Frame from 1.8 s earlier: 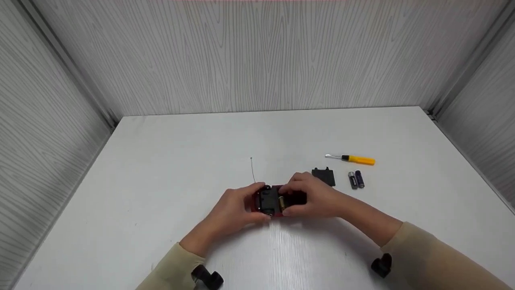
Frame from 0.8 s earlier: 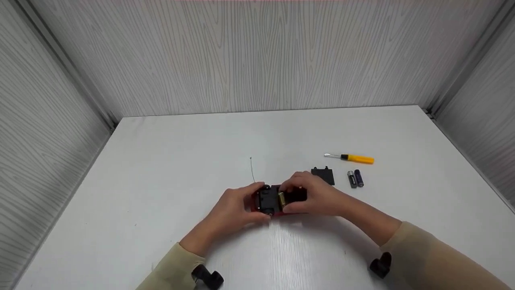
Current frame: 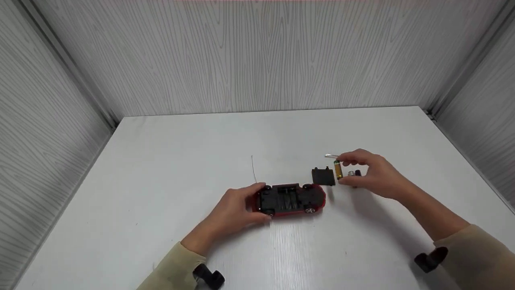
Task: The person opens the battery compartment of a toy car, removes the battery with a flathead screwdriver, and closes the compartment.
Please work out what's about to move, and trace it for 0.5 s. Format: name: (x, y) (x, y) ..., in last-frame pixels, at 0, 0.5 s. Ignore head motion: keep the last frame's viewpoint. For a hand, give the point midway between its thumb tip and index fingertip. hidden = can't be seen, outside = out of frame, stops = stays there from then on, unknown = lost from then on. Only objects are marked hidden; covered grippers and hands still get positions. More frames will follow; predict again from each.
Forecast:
gold battery: (338, 170) (362, 171)
right hand: (333, 167) (357, 168)

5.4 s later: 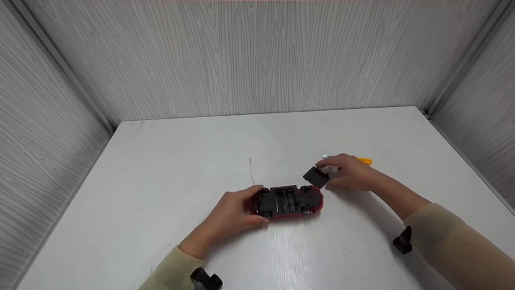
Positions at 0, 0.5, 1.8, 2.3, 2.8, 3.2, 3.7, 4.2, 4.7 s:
black battery cover: (316, 177) (316, 178) (316, 172) (316, 165) (303, 179) (296, 192) (290, 198) stops
right hand: (318, 172) (315, 170) (315, 166) (315, 162) (301, 176) (294, 187) (287, 194) (285, 196) (284, 196)

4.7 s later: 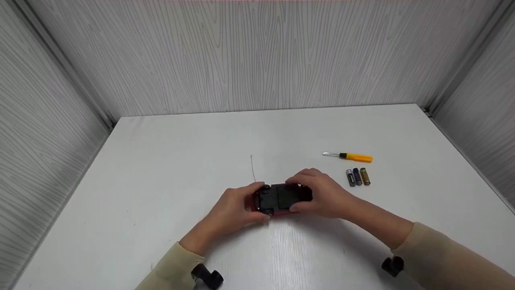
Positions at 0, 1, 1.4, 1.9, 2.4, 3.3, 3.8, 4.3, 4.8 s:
right hand: (284, 193) (284, 192) (284, 193) (287, 191) (290, 190) (291, 192) (292, 190) (310, 182) (316, 188)

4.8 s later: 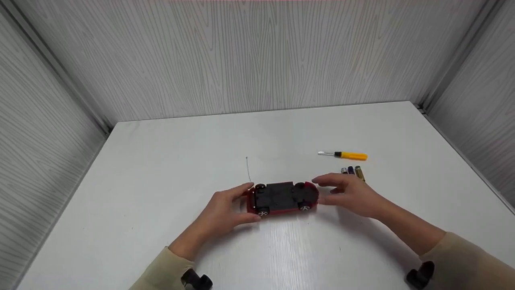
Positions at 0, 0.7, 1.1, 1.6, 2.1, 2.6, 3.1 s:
red toy car: (282, 198) (282, 198) (282, 199) (282, 198) (283, 199) (285, 194) (285, 177)
black battery cover: (280, 195) (280, 196) (281, 196) (281, 195) (281, 196) (283, 188) (283, 171)
left hand: (255, 196) (253, 198) (253, 199) (253, 200) (252, 199) (253, 195) (250, 177)
right hand: (311, 187) (310, 193) (309, 193) (307, 193) (307, 194) (310, 187) (313, 174)

